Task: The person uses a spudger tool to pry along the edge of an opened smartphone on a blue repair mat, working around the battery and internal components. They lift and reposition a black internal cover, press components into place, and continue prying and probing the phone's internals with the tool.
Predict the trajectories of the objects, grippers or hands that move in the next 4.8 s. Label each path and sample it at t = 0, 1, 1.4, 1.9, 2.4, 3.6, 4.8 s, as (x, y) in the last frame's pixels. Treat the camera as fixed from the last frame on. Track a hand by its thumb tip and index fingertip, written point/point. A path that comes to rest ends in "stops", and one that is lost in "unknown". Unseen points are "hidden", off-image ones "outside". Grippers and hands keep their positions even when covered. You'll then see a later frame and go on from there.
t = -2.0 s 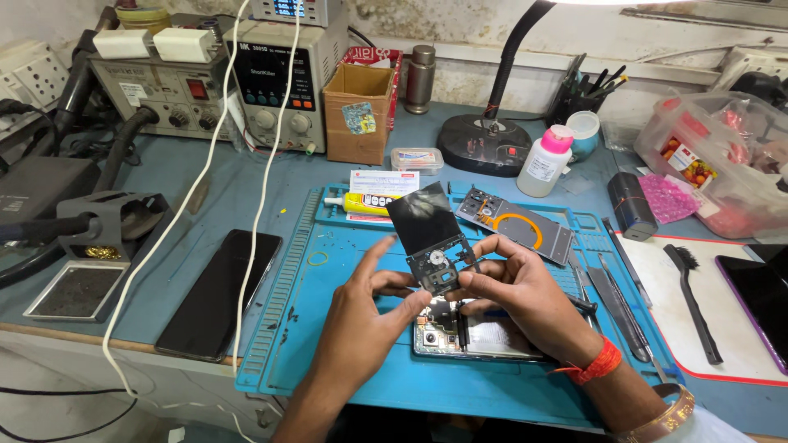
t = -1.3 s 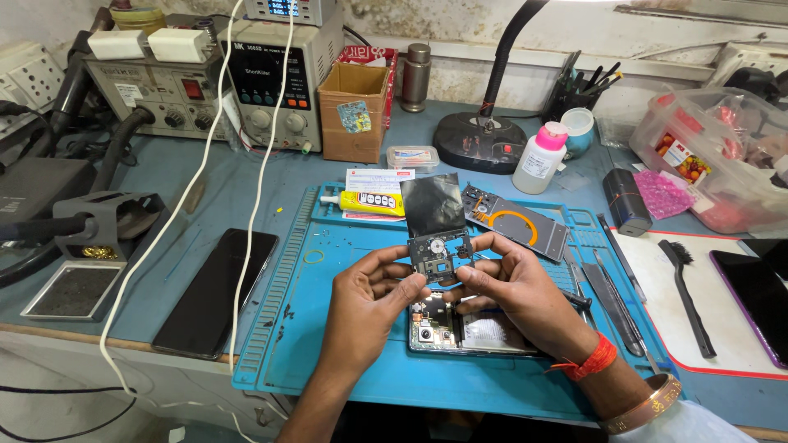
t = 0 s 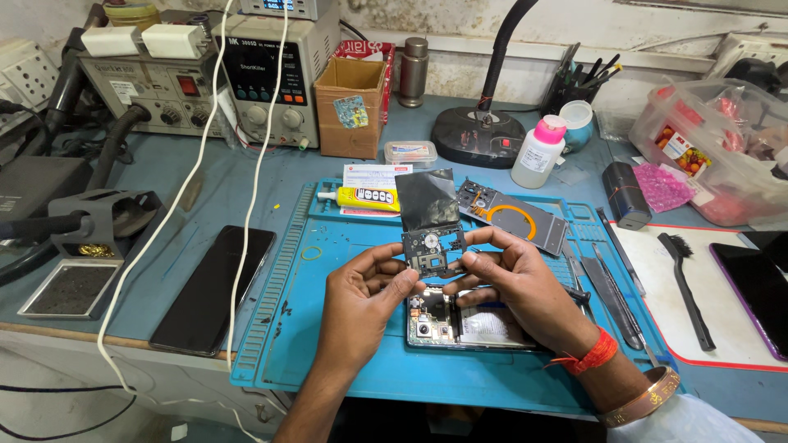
black internal phone cover with foil flap: (432, 226) (458, 242) (465, 250) (461, 262) (452, 243) (450, 243) (437, 235)
left hand: (413, 273)/(411, 248) (442, 301)/(442, 270) (446, 311)/(451, 279) (444, 313)/(450, 283) (432, 297)/(431, 268) (431, 299)/(433, 266) (413, 276)/(412, 252)
right hand: (470, 257)/(459, 248) (461, 266)/(463, 252) (458, 269)/(465, 257) (460, 271)/(464, 261) (462, 268)/(469, 261) (465, 266)/(465, 259) (469, 261)/(466, 234)

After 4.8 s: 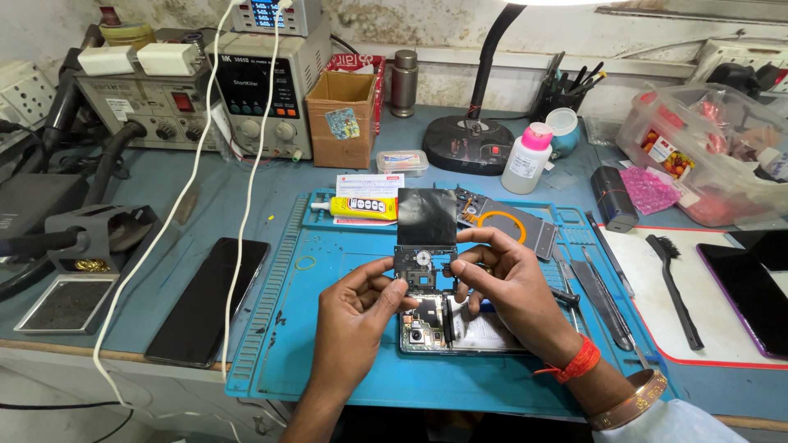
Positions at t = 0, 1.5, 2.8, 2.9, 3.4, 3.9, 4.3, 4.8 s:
black internal phone cover with foil flap: (426, 242) (387, 234) (450, 306) (447, 346) (443, 341) (440, 321) stops
left hand: (403, 283)/(402, 260) (346, 271)/(331, 238) (400, 289)/(368, 237) (392, 290)/(366, 236) (399, 292)/(387, 251) (393, 290)/(382, 253) (405, 300)/(398, 257) (407, 344)/(408, 276)
right hand: (458, 267)/(455, 240) (469, 277)/(452, 274) (446, 339)/(434, 286) (445, 335)/(438, 295) (438, 386)/(423, 311) (436, 362)/(414, 294) (436, 366)/(408, 301) (434, 352)/(409, 296)

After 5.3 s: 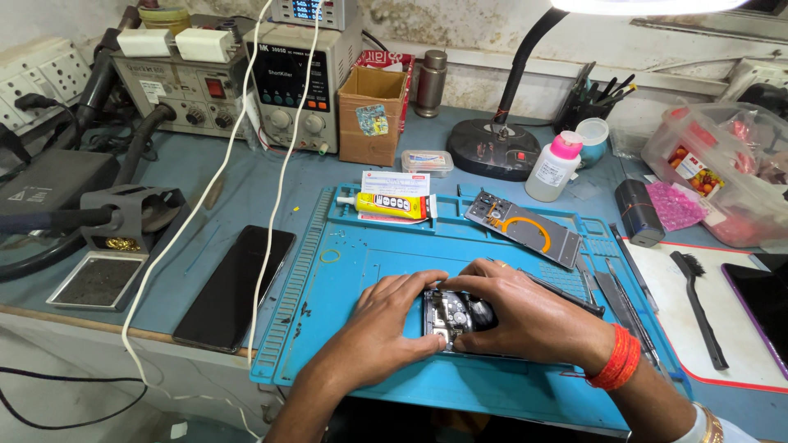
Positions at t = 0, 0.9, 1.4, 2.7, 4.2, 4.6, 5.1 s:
left hand: (441, 346)/(442, 275) (445, 350)/(443, 264) (435, 328)/(428, 245) (432, 308)/(432, 266) (427, 334)/(445, 272) (438, 367)/(448, 273) (438, 366)/(449, 277)
right hand: (460, 347)/(437, 289) (460, 349)/(445, 297) (459, 345)/(446, 309) (467, 348)/(448, 311) (502, 340)/(479, 324) (528, 316)/(519, 292) (472, 335)/(467, 326)

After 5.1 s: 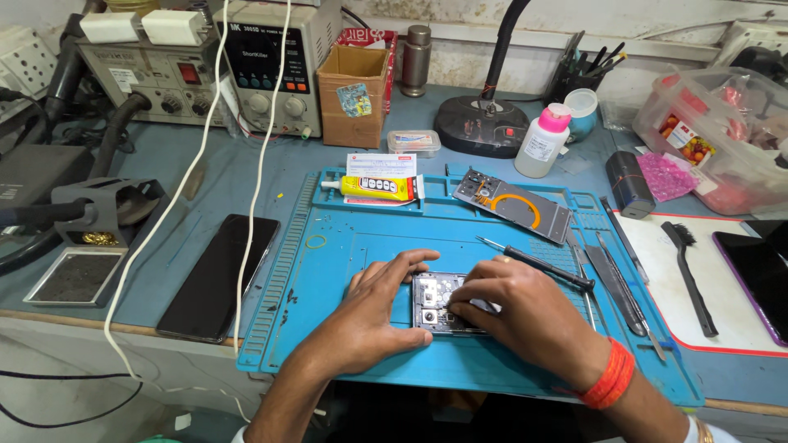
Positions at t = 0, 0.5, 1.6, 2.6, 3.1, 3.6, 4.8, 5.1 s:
black internal phone cover with foil flap: (461, 304) (458, 303) (485, 316) stops
black precision screwdriver: (538, 263) (538, 263) (533, 259) (543, 230) (541, 232) (549, 228) (527, 263) (520, 285)
left hand: (425, 346)/(434, 257) (424, 348)/(433, 258) (360, 264)/(363, 240) (354, 248)/(352, 247) (357, 261)/(353, 261) (354, 272)/(344, 268) (438, 292)/(431, 250) (440, 302)/(432, 243)
right hand: (459, 314)/(454, 305) (453, 310)/(460, 297) (531, 263)/(536, 244) (549, 242)/(556, 238) (546, 242)/(554, 237) (555, 239)/(557, 234) (541, 275)/(533, 258) (528, 292)/(524, 287)

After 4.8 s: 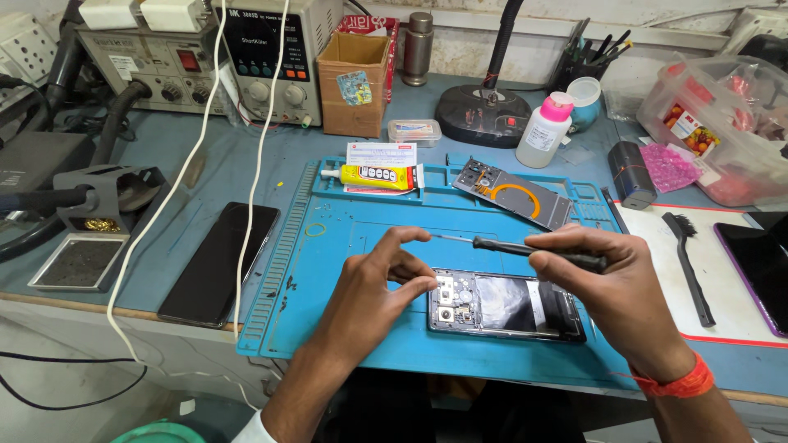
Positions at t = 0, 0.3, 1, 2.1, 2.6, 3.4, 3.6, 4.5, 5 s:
black precision screwdriver: (523, 251) (516, 273) (518, 260) (483, 237) (479, 236) (471, 227) (468, 229) (477, 226) (479, 229)
left hand: (435, 279)/(428, 237) (437, 289)/(428, 230) (443, 299)/(447, 252) (439, 285)/(448, 236) (430, 283)/(454, 231) (338, 219)/(348, 187) (321, 202)/(324, 186) (343, 208)/(341, 212) (338, 214)/(348, 215)
right hand: (537, 263)/(530, 246) (524, 280)/(520, 275) (533, 268)/(530, 253) (485, 243)/(478, 199) (473, 237)/(479, 208) (463, 231)/(462, 184) (462, 241)/(450, 190) (462, 237)/(480, 198) (464, 243)/(471, 204)

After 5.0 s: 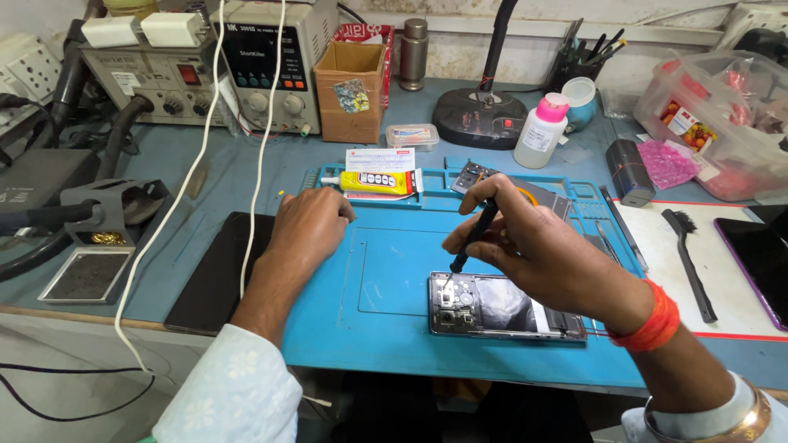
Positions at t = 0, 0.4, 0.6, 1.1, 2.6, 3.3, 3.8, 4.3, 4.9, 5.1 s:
black precision screwdriver: (475, 233) (478, 235) (480, 235) (484, 235) (507, 242) (531, 264) (519, 279) (511, 274) (511, 275) (510, 283)
left hand: (338, 221)/(348, 221) (355, 224)/(350, 218) (355, 219)/(351, 217) (354, 223)/(349, 223) (450, 301)/(455, 258) (460, 310)/(452, 278) (444, 303)/(439, 272) (446, 306)/(441, 273) stops
right hand: (461, 247)/(467, 208) (468, 247)/(476, 208) (469, 242)/(483, 203) (475, 245)/(489, 203) (500, 252)/(515, 196) (524, 277)/(534, 217) (512, 293)/(518, 233) (503, 289)/(495, 232) (498, 286)/(498, 243) (486, 288)/(486, 242)

